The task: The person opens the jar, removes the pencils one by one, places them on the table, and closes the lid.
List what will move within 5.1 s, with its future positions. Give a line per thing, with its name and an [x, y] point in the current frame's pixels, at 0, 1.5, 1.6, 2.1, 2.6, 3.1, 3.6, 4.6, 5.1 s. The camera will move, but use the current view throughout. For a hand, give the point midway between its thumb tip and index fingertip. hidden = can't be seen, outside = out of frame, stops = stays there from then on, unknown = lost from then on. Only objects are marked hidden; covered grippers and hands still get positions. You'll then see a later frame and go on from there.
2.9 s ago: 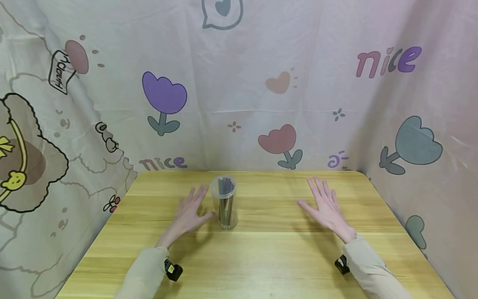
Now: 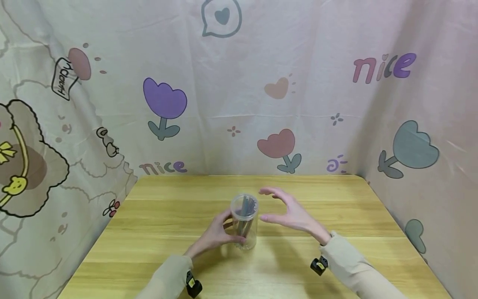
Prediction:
right hand: [256, 205] [239, 209] stops

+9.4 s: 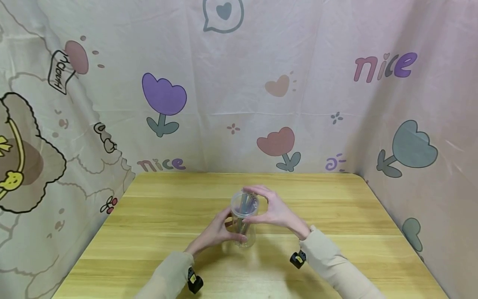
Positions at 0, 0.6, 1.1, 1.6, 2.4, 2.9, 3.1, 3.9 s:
round clear plastic lid: [244, 203] [245, 202] [253, 198] [268, 199] [274, 219] [270, 238] [270, 240] [270, 243]
right hand: [239, 206] [240, 203] [250, 197] [265, 198] [271, 218] [268, 233] [267, 238] [265, 245]

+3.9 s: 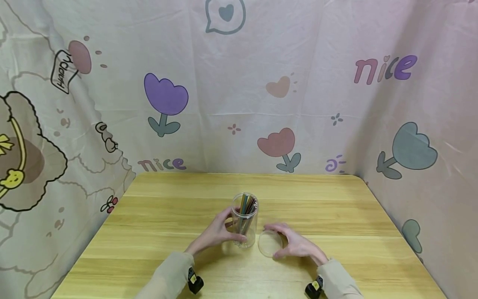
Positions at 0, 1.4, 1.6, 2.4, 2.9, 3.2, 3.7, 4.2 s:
right hand: [265, 245] [260, 201] [255, 203] [247, 207] [245, 208] [244, 207] [239, 204] [239, 201]

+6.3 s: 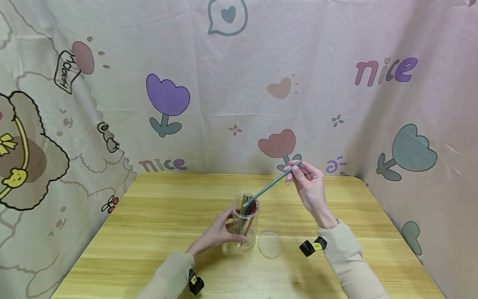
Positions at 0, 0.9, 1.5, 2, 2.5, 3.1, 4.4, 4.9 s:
teal green pencil: [273, 184] [292, 206] [291, 221] [290, 230] [289, 233] stops
right hand: [288, 166] [290, 176] [285, 195] [283, 204] [282, 208] [281, 211] stops

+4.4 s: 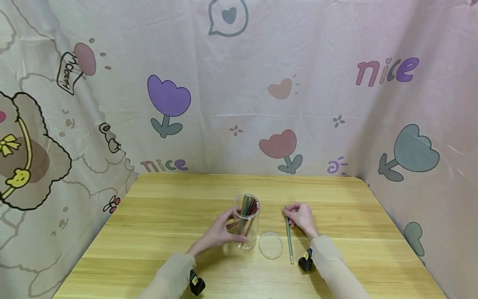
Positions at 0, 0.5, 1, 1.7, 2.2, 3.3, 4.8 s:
right hand: [281, 214] [281, 214] [281, 214] [281, 213] [282, 210] [269, 195] [248, 207]

